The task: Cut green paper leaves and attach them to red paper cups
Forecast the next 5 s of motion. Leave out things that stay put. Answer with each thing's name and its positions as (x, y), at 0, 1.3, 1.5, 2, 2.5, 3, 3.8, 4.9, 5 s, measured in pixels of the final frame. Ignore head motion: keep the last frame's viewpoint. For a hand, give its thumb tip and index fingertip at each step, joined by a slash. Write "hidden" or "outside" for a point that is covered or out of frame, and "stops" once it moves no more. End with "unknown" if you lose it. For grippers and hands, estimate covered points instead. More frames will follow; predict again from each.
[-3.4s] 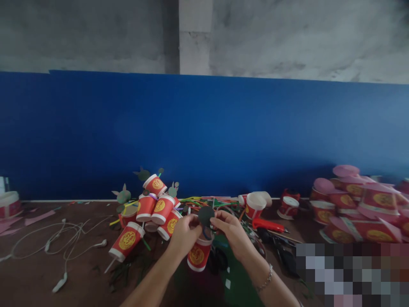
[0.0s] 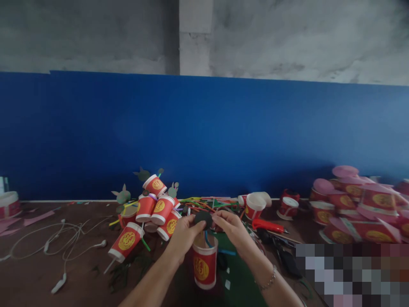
red paper cup with blue and yellow straws: (205, 264) (186, 284) (188, 283) (186, 283) (182, 283) stops
dark green paper circle: (203, 219) (192, 236) (191, 239) (191, 236) (197, 237) hidden hidden hidden hidden
left hand: (208, 222)/(209, 220) (191, 241)/(191, 238) (189, 241)/(189, 236) (187, 246)/(191, 232) (195, 244)/(199, 233) (204, 234)/(202, 238) (200, 226)/(201, 233) (198, 222)/(200, 229) (198, 223)/(201, 230)
right hand: (211, 215)/(211, 222) (220, 243)/(215, 245) (216, 265)/(207, 254) (210, 258)/(203, 251) (206, 244)/(201, 245) (216, 223)/(212, 224) (220, 230)/(215, 226) (230, 223)/(225, 222) (229, 222)/(225, 224)

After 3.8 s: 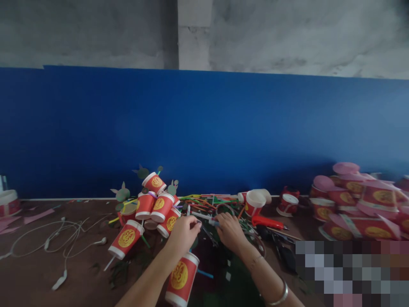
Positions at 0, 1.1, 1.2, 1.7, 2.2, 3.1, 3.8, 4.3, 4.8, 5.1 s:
thin roll of tape: (224, 211) (224, 211) (224, 211) (225, 210) (206, 218) (205, 221) hidden hidden hidden hidden
left hand: (200, 223)/(201, 230) (198, 220)/(200, 226) (198, 220)/(200, 227) (198, 221)/(203, 221) (198, 218)/(202, 209) (201, 220)/(203, 220) (205, 219)/(205, 222) (197, 211)/(196, 214) (196, 208)/(202, 212) (200, 214)/(205, 218)
right hand: (219, 227)/(215, 223) (229, 220)/(225, 219) (228, 219)/(225, 221) (226, 215)/(223, 217) (211, 219)/(210, 222) (207, 223)/(204, 225) (207, 219)/(206, 229) (206, 217)/(205, 229) (211, 215)/(209, 218) (207, 217)/(209, 220)

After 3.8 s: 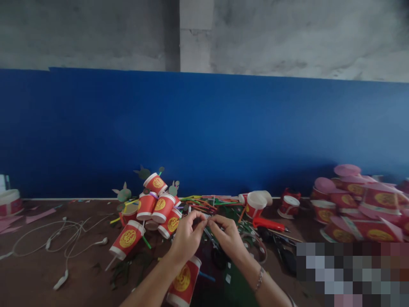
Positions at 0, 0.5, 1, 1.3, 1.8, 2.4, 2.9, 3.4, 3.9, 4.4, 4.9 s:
left hand: (206, 220)/(206, 223) (198, 212)/(197, 215) (197, 209)/(203, 213) (201, 215)/(206, 219) (201, 210)/(204, 208) (199, 210)/(200, 203) (203, 213)/(205, 206) (204, 214)/(208, 209) (203, 215)/(206, 210) (203, 215)/(205, 214) (199, 213)/(199, 218)
right hand: (209, 220)/(207, 230) (207, 219)/(206, 230) (212, 216)/(210, 220) (208, 218)/(211, 221) (211, 218)/(212, 223) (204, 222)/(203, 225) (203, 222)/(201, 226) (203, 221)/(202, 227) (201, 222)/(201, 224) (203, 222)/(205, 228) (210, 214)/(205, 214)

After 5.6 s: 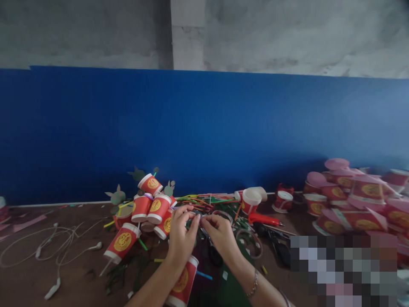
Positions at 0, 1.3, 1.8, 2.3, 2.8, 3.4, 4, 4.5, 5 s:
thin roll of tape: (222, 217) (222, 217) hidden hidden hidden hidden (221, 215) (213, 219) (222, 218)
left hand: (197, 215)/(197, 221) (198, 216)/(199, 221) (199, 214)/(198, 220) (199, 216)/(200, 223) (193, 214)/(190, 221) (196, 228)/(194, 232) (195, 221)/(194, 224) (191, 218)/(191, 222) (190, 220)/(194, 221)
right hand: (201, 217)/(198, 225) (200, 220)/(197, 226) (202, 219)/(199, 226) (204, 219)/(204, 230) (210, 220)/(211, 234) (217, 223)/(208, 221) (221, 221)/(217, 219) (212, 224)/(208, 219) (217, 222)/(212, 215)

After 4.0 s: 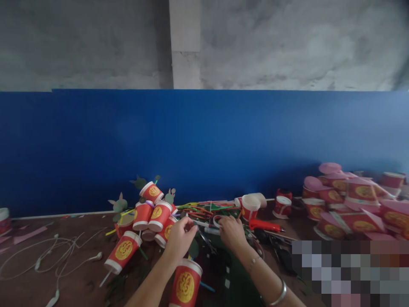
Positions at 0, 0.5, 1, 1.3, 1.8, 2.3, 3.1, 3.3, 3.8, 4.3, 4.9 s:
red paper cup with blue and yellow straws: (185, 285) (185, 285) (185, 285) (185, 285) (184, 288) (187, 285) (189, 284) (190, 285) (192, 288) (178, 295) (173, 297)
thin roll of tape: (221, 221) (213, 224) (222, 224) (226, 222) stops
left hand: (196, 227)/(195, 229) (191, 223)/(192, 228) (191, 226)/(195, 227) (191, 231)/(196, 230) (186, 243)/(194, 224) (194, 238)/(197, 216) (195, 238)/(198, 218) (195, 237)/(199, 217) (195, 232)/(198, 232) (187, 238)/(190, 240) (188, 243)/(187, 244)
right hand: (222, 227)/(218, 226) (213, 230)/(209, 226) (217, 228)/(213, 221) (204, 232)/(199, 230) (208, 224)/(209, 225) (205, 226)/(207, 227) (203, 226)/(205, 227) (202, 232)/(203, 225) (203, 234)/(202, 224) (213, 251)/(206, 252) (208, 258)/(202, 256)

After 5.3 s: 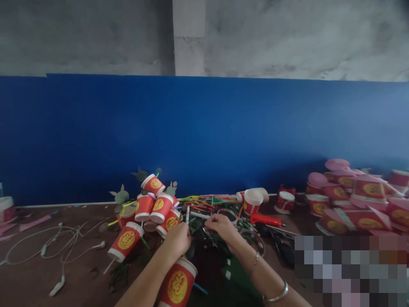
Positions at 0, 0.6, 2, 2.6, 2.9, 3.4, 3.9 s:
small green paper leaf: (204, 228) (205, 221) (206, 214) (202, 214) (203, 215) (203, 217) hidden
left hand: (189, 237)/(189, 237) (204, 225)/(205, 219) (194, 217)/(200, 211) (198, 220)/(202, 216) (200, 221)/(204, 212) (199, 220)/(202, 221) (202, 217)/(204, 220)
right hand: (206, 224)/(207, 227) (206, 217)/(209, 221) (205, 218)/(204, 220) (204, 219)/(198, 221) (205, 220)/(200, 225) (206, 220)/(204, 229) (205, 216)/(207, 228)

